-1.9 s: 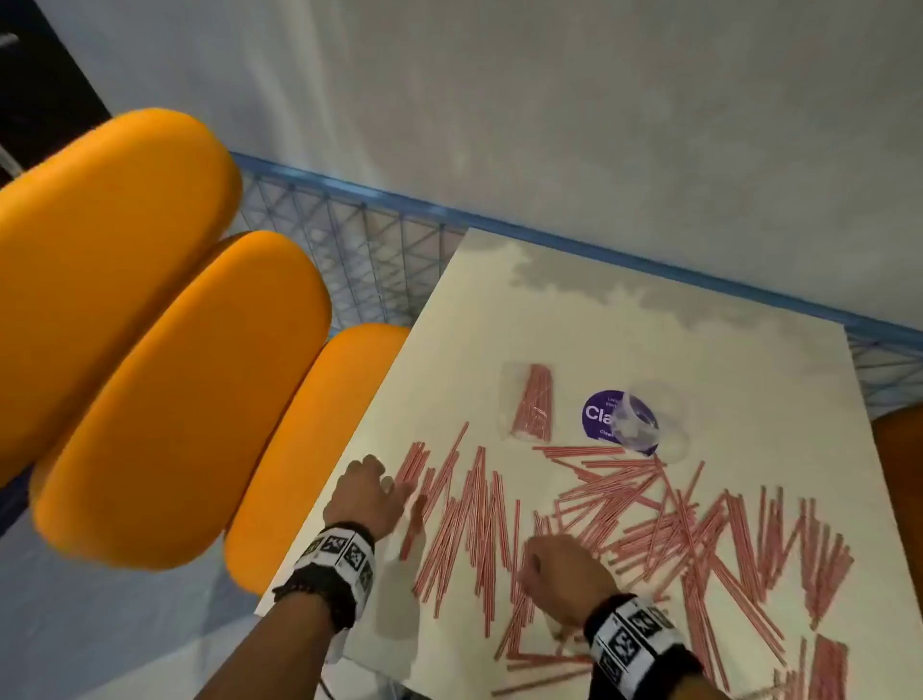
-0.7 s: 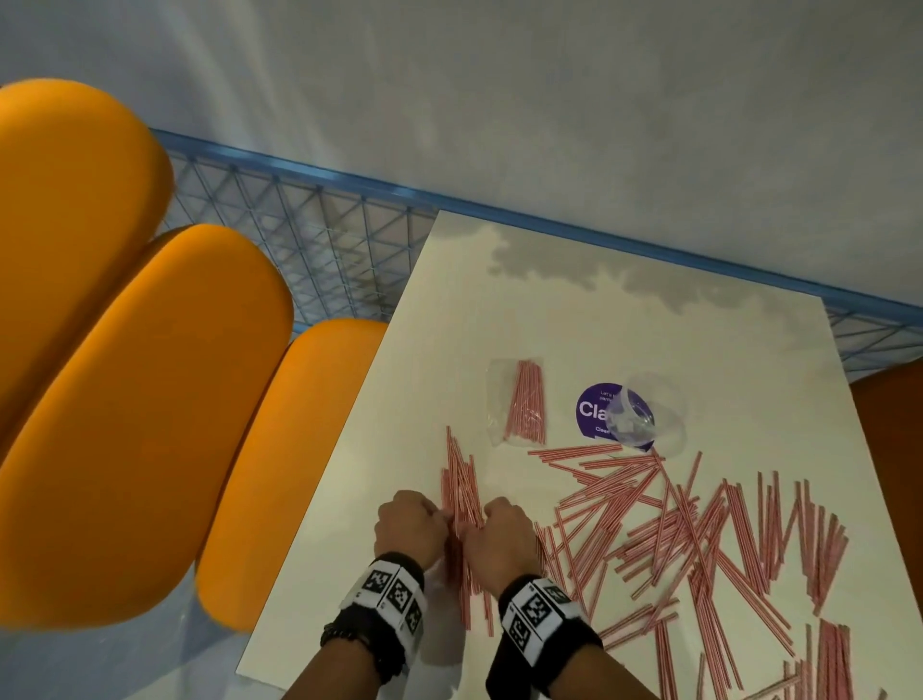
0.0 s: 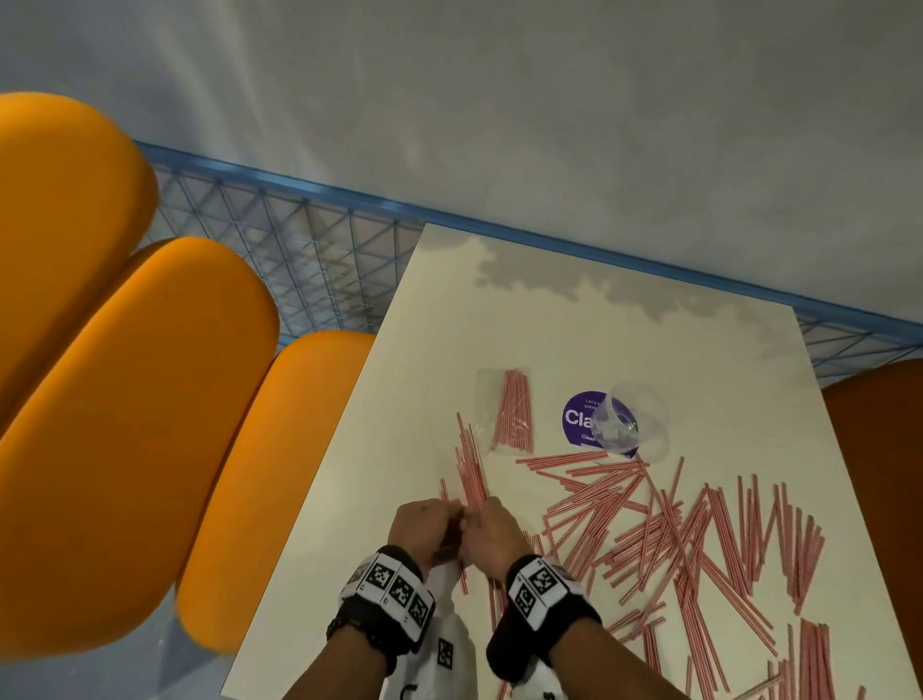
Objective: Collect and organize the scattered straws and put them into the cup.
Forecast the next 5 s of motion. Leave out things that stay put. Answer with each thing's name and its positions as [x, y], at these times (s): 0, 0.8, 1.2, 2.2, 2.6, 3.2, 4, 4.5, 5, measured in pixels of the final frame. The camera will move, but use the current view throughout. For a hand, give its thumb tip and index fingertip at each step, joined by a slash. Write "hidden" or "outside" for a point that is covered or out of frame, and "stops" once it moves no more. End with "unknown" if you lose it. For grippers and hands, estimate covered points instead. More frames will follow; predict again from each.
first bunch of red straws: [473, 494] [518, 511] [522, 459] [554, 424] [545, 438] [511, 463] [576, 532] [650, 488] [645, 433]
left hand: [461, 511]/[469, 522] [391, 356]/[419, 382] [497, 392]/[520, 435] [466, 439]/[526, 472] [452, 435]/[522, 461] [462, 424]/[527, 434] [578, 558]/[548, 574] [665, 508]/[648, 501] [657, 440]/[633, 382]
right hand: [467, 520]/[468, 525] [483, 494]/[502, 519] [493, 428]/[496, 459] [507, 384]/[504, 426] [494, 411]/[497, 456] [459, 419]/[485, 466] [580, 472]/[594, 519] [672, 436]/[699, 476] [647, 386]/[652, 389]

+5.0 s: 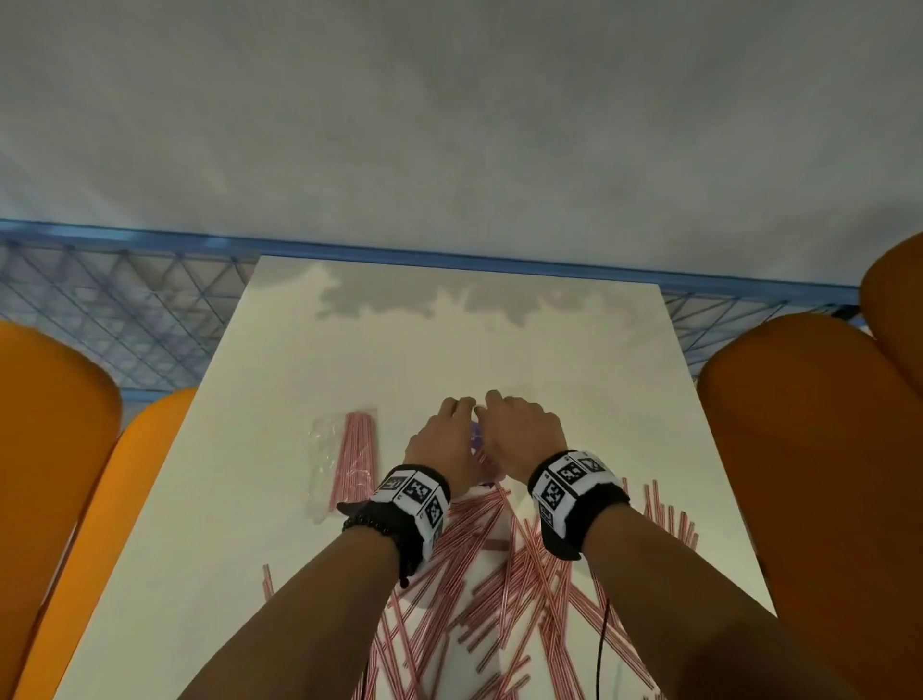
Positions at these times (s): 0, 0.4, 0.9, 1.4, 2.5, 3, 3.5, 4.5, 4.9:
first bunch of red straws: [479, 469] [488, 426] stops
second bunch of red straws: hidden [445, 552] [445, 552] [451, 535] [406, 581] [393, 593] [405, 586] [416, 587] [419, 579]
left hand: [500, 471]/[474, 407] [393, 466]/[373, 442] [279, 620]/[260, 631] [283, 663]/[269, 666] [383, 619]/[357, 575] outside/[297, 634] [378, 654]/[332, 604] [373, 611]/[383, 592] [373, 617]/[384, 584]
right hand: [480, 411]/[493, 411] [507, 511]/[501, 496] outside [372, 621]/[413, 560] [395, 603]/[384, 568] [405, 634]/[385, 567] [418, 598]/[400, 557] [411, 612]/[405, 592] [426, 594]/[407, 579]

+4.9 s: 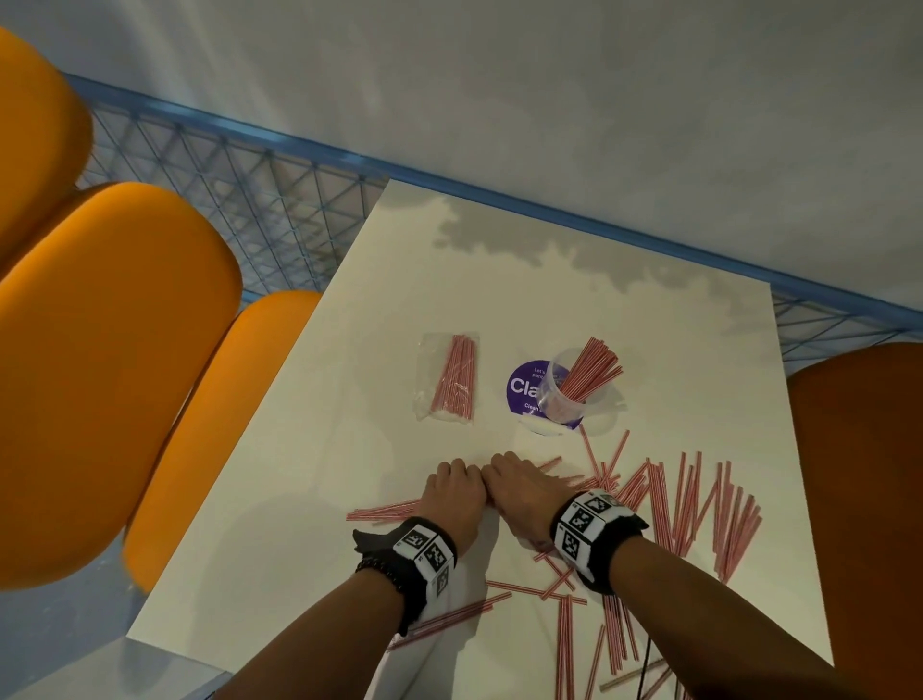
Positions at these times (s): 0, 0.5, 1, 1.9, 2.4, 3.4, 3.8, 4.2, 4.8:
second bunch of red straws: [485, 494] [502, 478] [555, 411] [480, 451] [505, 474] [512, 473] [547, 482] [559, 491] [590, 480]
left hand: [459, 504]/[469, 482] [490, 481]/[491, 457] [460, 369]/[442, 417] [480, 401]/[501, 438] [521, 385]/[508, 413] [497, 392]/[541, 441] [489, 413]/[573, 456] [527, 426]/[583, 466] [565, 482]/[563, 520]
right hand: [506, 499]/[490, 483] [521, 476]/[508, 455] [529, 414]/[547, 451] [481, 460]/[472, 475] [483, 473]/[518, 506] [494, 465]/[498, 490] [559, 412]/[549, 489] [599, 363]/[582, 451] [684, 346]/[674, 437]

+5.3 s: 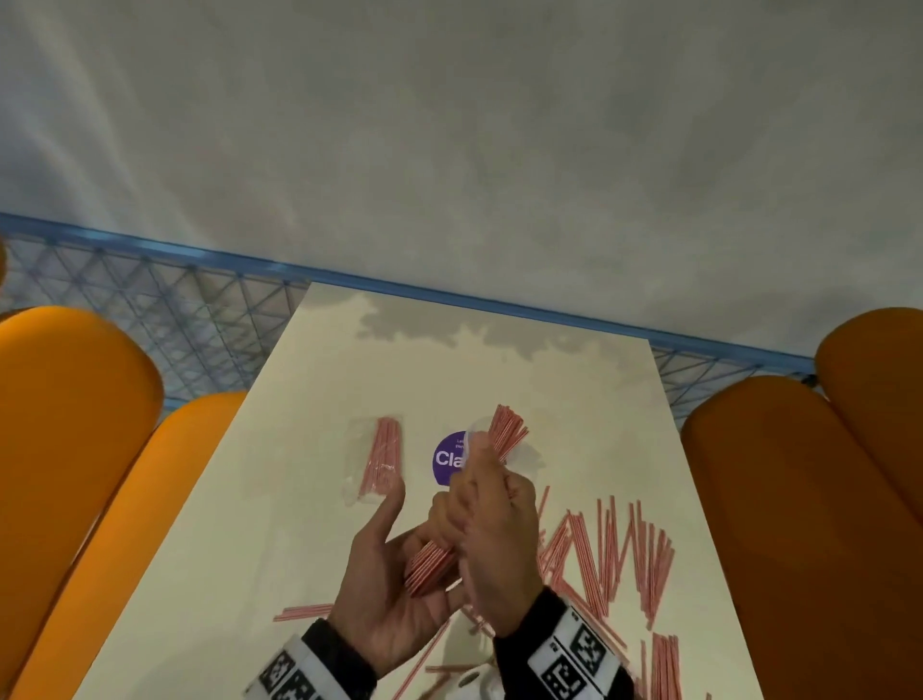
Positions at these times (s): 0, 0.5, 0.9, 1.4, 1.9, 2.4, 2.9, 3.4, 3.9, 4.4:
second bunch of red straws: [447, 548] [494, 513] [502, 480] [508, 438] hidden hidden hidden hidden hidden hidden
third bunch of red straws: hidden [499, 572] [499, 572] [499, 572] [499, 572] [499, 572] [499, 572] [477, 583] [433, 612] [423, 592]
left hand: [411, 476]/[484, 503] [484, 524]/[462, 544] [500, 485]/[486, 506] [511, 475]/[478, 404] [518, 474]/[496, 423] [419, 522]/[400, 531] outside/[382, 666] [408, 692]/[350, 570] [370, 643]/[374, 628] [389, 596]/[384, 597]
right hand: [473, 434]/[483, 516] [500, 463]/[529, 507] [506, 431]/[532, 466] [520, 400]/[531, 419] [499, 405]/[497, 418] [525, 541]/[540, 562] [486, 684]/[494, 675] [498, 658]/[481, 531] [486, 614]/[476, 583] [478, 584]/[455, 563]

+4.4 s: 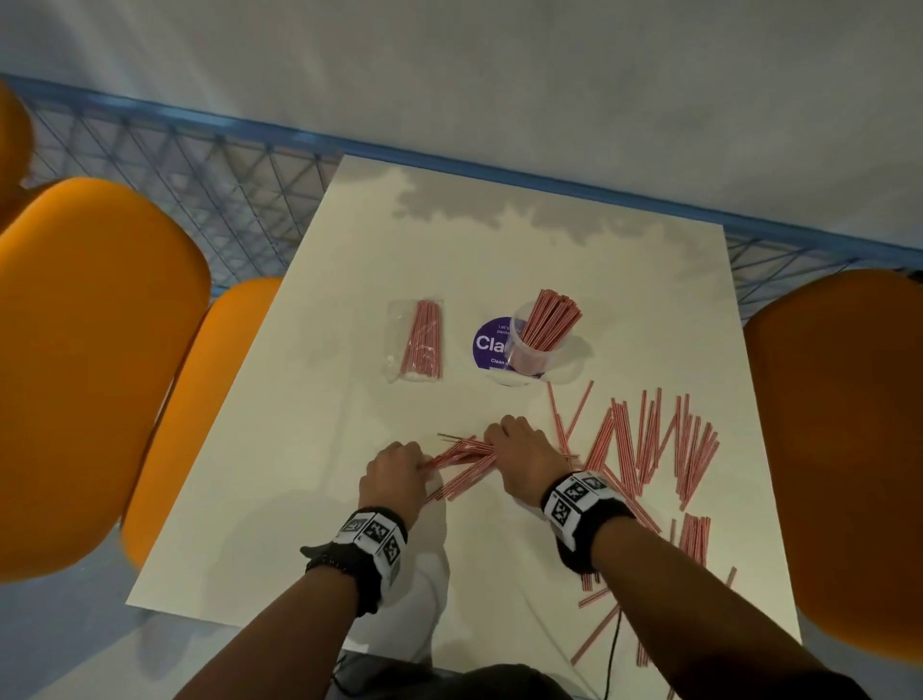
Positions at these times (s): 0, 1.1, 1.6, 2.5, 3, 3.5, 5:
third bunch of red straws: [461, 462] [462, 462] [443, 463] [444, 467] [443, 469] [447, 472] [468, 450]
left hand: [429, 462]/[425, 463] [451, 469]/[455, 448] [378, 514]/[342, 460] [409, 499]/[394, 454] [419, 504]/[392, 459] [434, 517]/[424, 466] [453, 459]/[447, 442]
right hand: [515, 459]/[492, 439] [476, 484]/[468, 431] [514, 490]/[509, 432] [488, 483]/[475, 445] [475, 484]/[467, 451] [460, 493]/[451, 452] [469, 448]/[481, 441]

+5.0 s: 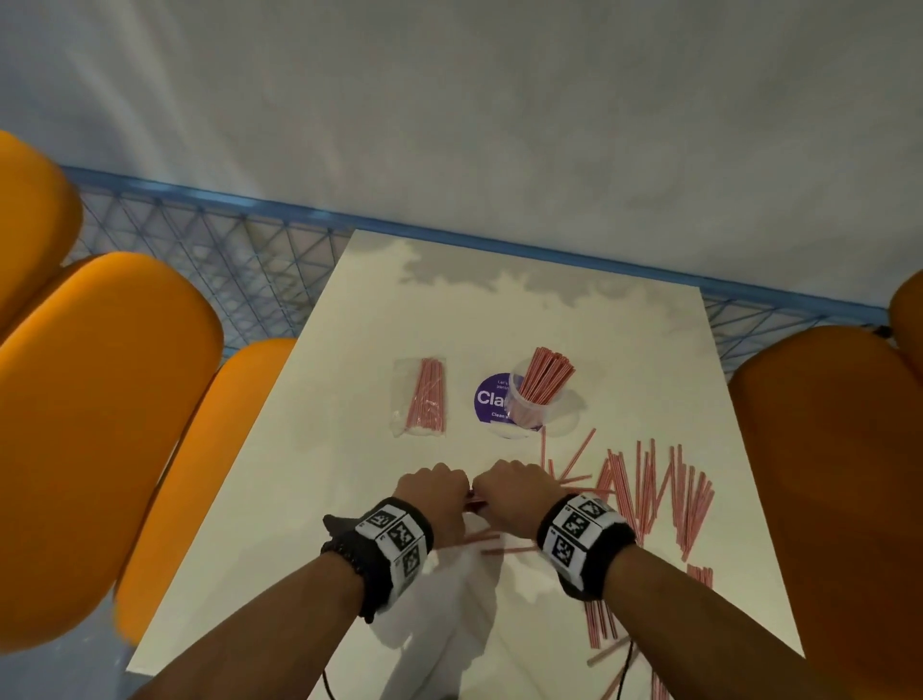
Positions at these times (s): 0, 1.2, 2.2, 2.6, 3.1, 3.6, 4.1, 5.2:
third bunch of red straws: [473, 501] [476, 465] [529, 409] [536, 394] [504, 400] [469, 432] [529, 442] hidden
left hand: [459, 510]/[453, 493] [431, 387]/[465, 436] [545, 459]/[528, 476] [525, 442]/[515, 460] [441, 385]/[529, 418] [434, 388]/[507, 406] [517, 500]/[519, 500] [571, 413]/[539, 358]
right hand: [474, 498]/[485, 492] [458, 460]/[471, 453] [532, 312]/[544, 376] [539, 328]/[537, 389] [472, 322]/[496, 397] [421, 373]/[452, 436] [518, 385]/[501, 431] [550, 354]/[558, 359]

